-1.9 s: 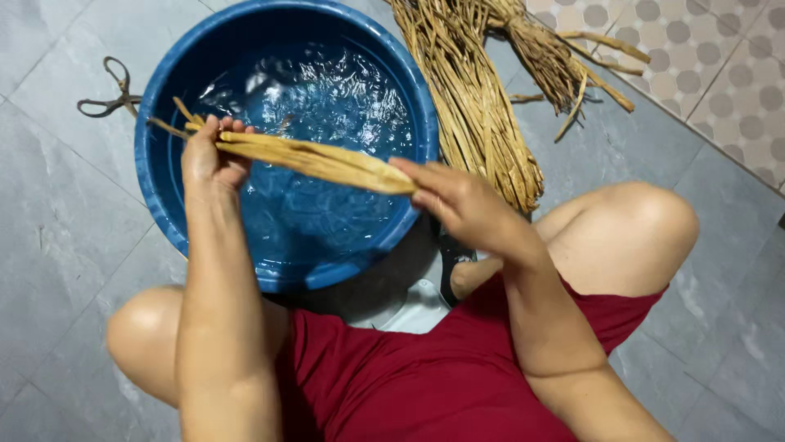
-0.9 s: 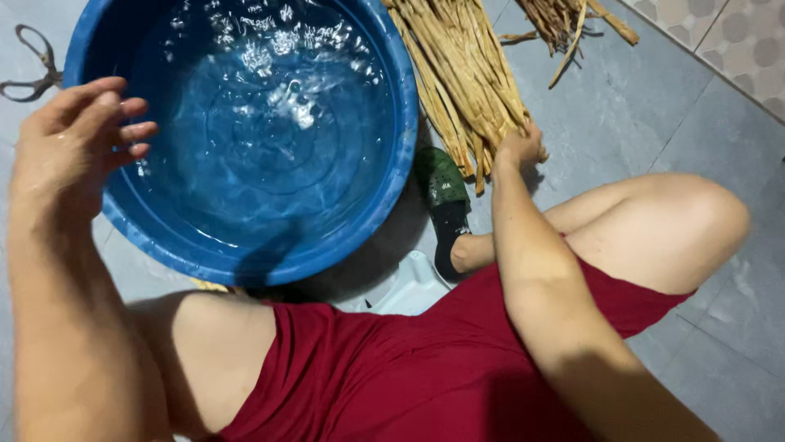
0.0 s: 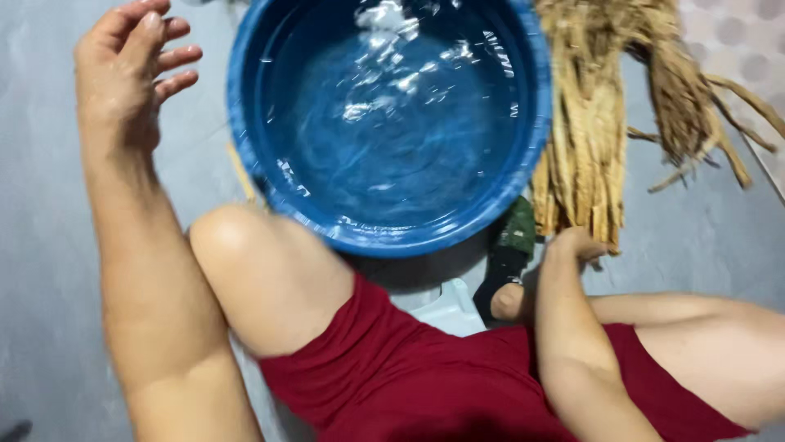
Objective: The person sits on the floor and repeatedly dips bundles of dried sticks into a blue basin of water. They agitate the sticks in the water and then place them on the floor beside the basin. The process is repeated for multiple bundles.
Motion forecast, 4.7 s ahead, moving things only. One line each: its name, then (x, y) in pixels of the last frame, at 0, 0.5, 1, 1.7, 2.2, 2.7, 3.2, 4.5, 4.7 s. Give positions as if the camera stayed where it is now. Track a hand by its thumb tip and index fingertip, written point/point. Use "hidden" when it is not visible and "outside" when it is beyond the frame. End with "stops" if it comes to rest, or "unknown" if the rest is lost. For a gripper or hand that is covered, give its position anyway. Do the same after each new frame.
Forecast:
bundle of dried tan stalks: hidden (287, 259) (288, 232) (206, 236) (288, 105) (378, 46) (356, 98) (419, 90) (403, 119)
left hand: (155, 23)/(163, 16) (252, 235)/(216, 241) (293, 225)/(278, 222) (223, 225)/(221, 223) (318, 120)/(305, 99) (311, 51)/(301, 31) (350, 130)/(343, 110) (408, 154)/(401, 136) (416, 192)/(416, 182)
right hand: (608, 241)/(594, 258) (660, 97)/(658, 100) unknown

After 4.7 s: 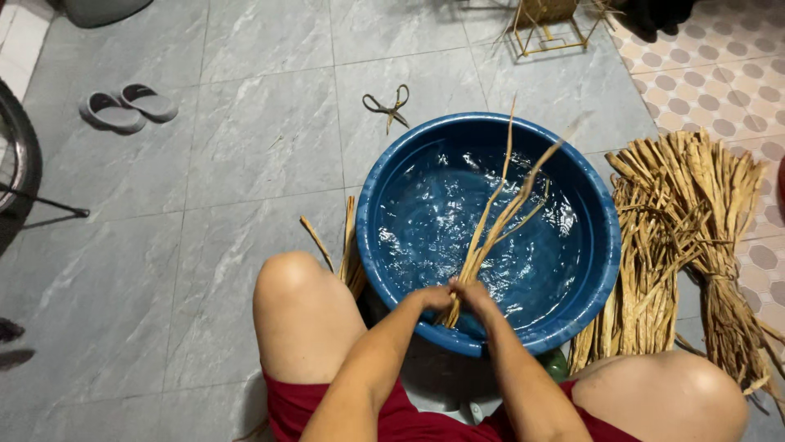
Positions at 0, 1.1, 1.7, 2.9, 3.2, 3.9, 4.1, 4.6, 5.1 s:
bundle of dried tan stalks: (489, 239) (522, 262) (503, 252) (471, 230) (487, 267) (479, 245) (515, 289) (479, 246) (464, 223)
left hand: (474, 301)/(475, 294) (477, 283)/(460, 298) (478, 290)/(467, 295) (436, 240)/(434, 242) (472, 311)/(455, 314) (466, 303)/(458, 305) (467, 312)/(454, 316) (464, 289)/(454, 293) (433, 249)/(429, 256)
right hand: (442, 268)/(440, 276) (532, 231)/(519, 231) (508, 234)/(485, 235) (513, 242)/(494, 259) (492, 245)/(478, 248) (470, 240)/(461, 240) (527, 251)/(525, 246) (459, 242)/(450, 246) (509, 245)/(488, 250)

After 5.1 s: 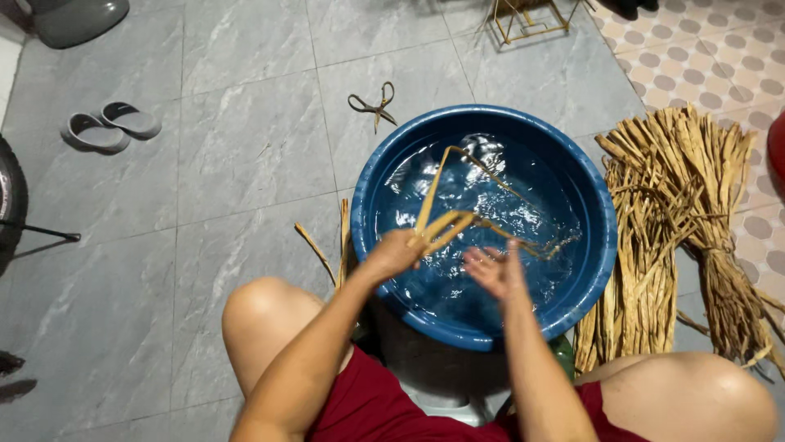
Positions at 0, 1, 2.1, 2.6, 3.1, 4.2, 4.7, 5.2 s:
bundle of dried tan stalks: (459, 219) (473, 228) (486, 227) (505, 235) (482, 224) (522, 253) (528, 269) (502, 250)
left hand: (430, 247)/(427, 254) (465, 274)/(458, 280) (448, 287)/(443, 277) (509, 297)/(497, 311) (464, 267)/(462, 288) (473, 297)/(473, 309) (490, 314)/(486, 331) (486, 307)/(483, 324)
right hand: (506, 236)/(485, 242) (454, 236)/(446, 238) (476, 259)/(482, 263) (499, 235)/(488, 240) (460, 241)/(445, 244) (544, 232)/(520, 233) (533, 239)/(517, 243) (495, 240)/(486, 255)

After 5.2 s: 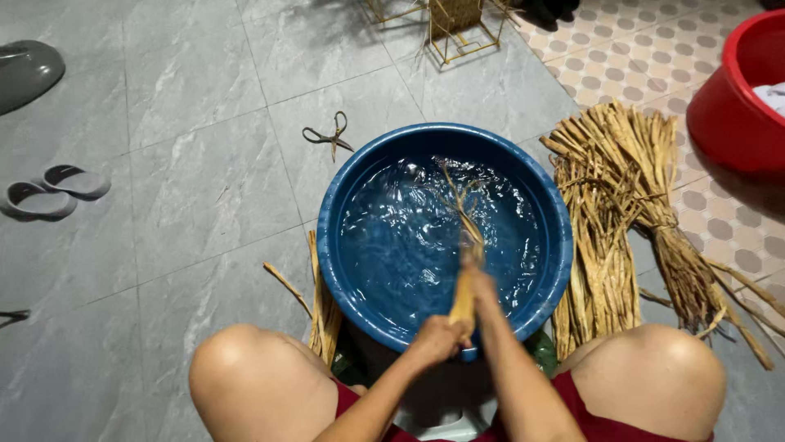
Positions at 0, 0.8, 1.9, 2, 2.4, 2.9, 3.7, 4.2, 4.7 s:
bundle of dried tan stalks: (470, 258) (487, 271) (488, 279) (464, 264) (462, 244) (464, 241) (438, 232) (436, 230) (404, 249)
left hand: (463, 317)/(464, 334) (448, 310)/(450, 322) (441, 303)/(441, 311) (417, 278)/(416, 290) (413, 295)/(408, 293) (459, 292)/(453, 303) (456, 307)/(448, 290) (437, 269)/(433, 279) (404, 218)/(408, 228)
right hand: (462, 249)/(456, 265) (493, 242)/(477, 253) (493, 256)/(489, 254) (493, 262)/(488, 259) (431, 285)/(428, 277) (428, 277)/(431, 275) (414, 279)/(415, 280) (420, 281)/(428, 298) (435, 291)/(446, 299)

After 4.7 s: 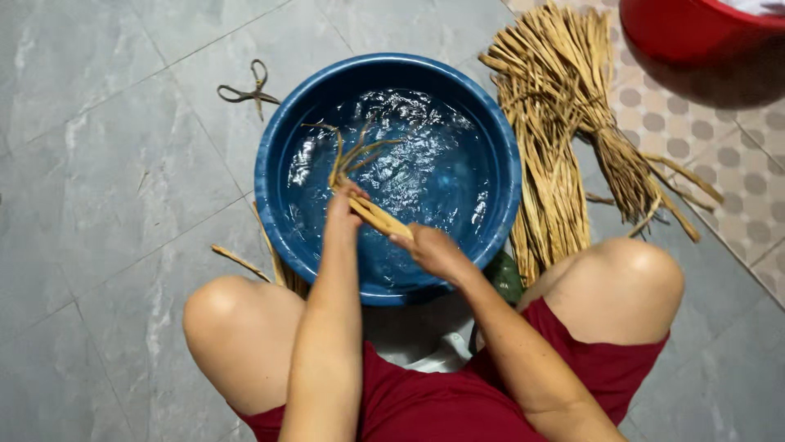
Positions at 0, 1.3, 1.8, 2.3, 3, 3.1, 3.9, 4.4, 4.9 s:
bundle of dried tan stalks: (356, 201) (561, 194) (563, 191) hidden hidden hidden hidden hidden hidden
bundle of dried tan stalks: hidden hidden hidden hidden (300, 297) (299, 298) (265, 285) (239, 288) (236, 294)
left hand: (349, 169)/(356, 178) (323, 91)/(323, 87) (286, 97)/(292, 94) (197, 218)/(207, 216) (304, 287)/(273, 290) (306, 290)/(285, 290) (276, 284)/(270, 285) (252, 281)/(248, 278) (252, 290)/(248, 285)
right hand: (393, 239)/(406, 244) (565, 226)/(572, 230) (559, 236)/(579, 232) (549, 128)/(542, 119) (502, 159)/(498, 146) (500, 159)/(497, 147) (508, 157)/(505, 143) (507, 161)/(506, 149) (494, 167)/(488, 154)

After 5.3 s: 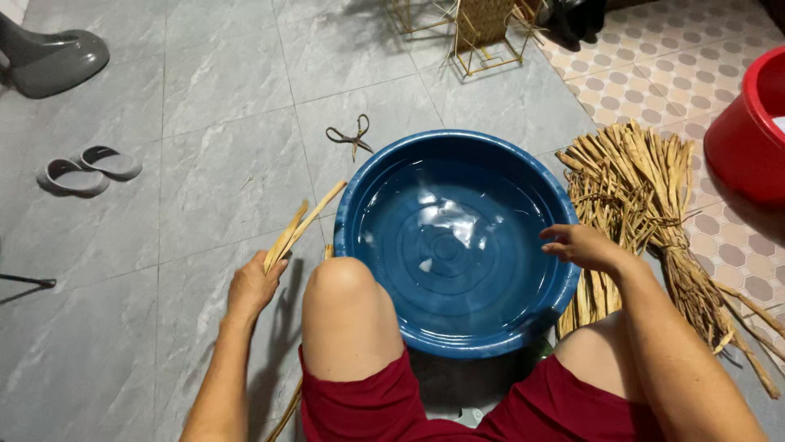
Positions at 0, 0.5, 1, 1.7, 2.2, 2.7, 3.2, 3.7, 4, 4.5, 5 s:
bundle of dried tan stalks: (276, 255) (340, 195) (463, 214) (449, 221) (453, 226) (461, 232) (487, 277) (502, 279) (465, 239) (498, 278) (468, 255)
left hand: (288, 261)/(274, 263) (415, 224)/(418, 215) (421, 265)/(417, 247) (444, 276)/(440, 280) (450, 280)/(454, 288) (462, 276)/(464, 289) (430, 295)/(425, 302) (463, 313)/(458, 323) (419, 267)/(420, 276) (455, 310)/(449, 321) (451, 303)/(446, 315)
right hand: (542, 248)/(540, 233) (441, 261)/(440, 217) (465, 268)/(491, 256) (446, 278)/(450, 281) (451, 279)/(454, 282) (449, 255)/(442, 263) (523, 243)/(507, 245) (510, 253)/(497, 251) (505, 245)/(475, 249) (507, 241)/(497, 241) (451, 249)/(442, 255)

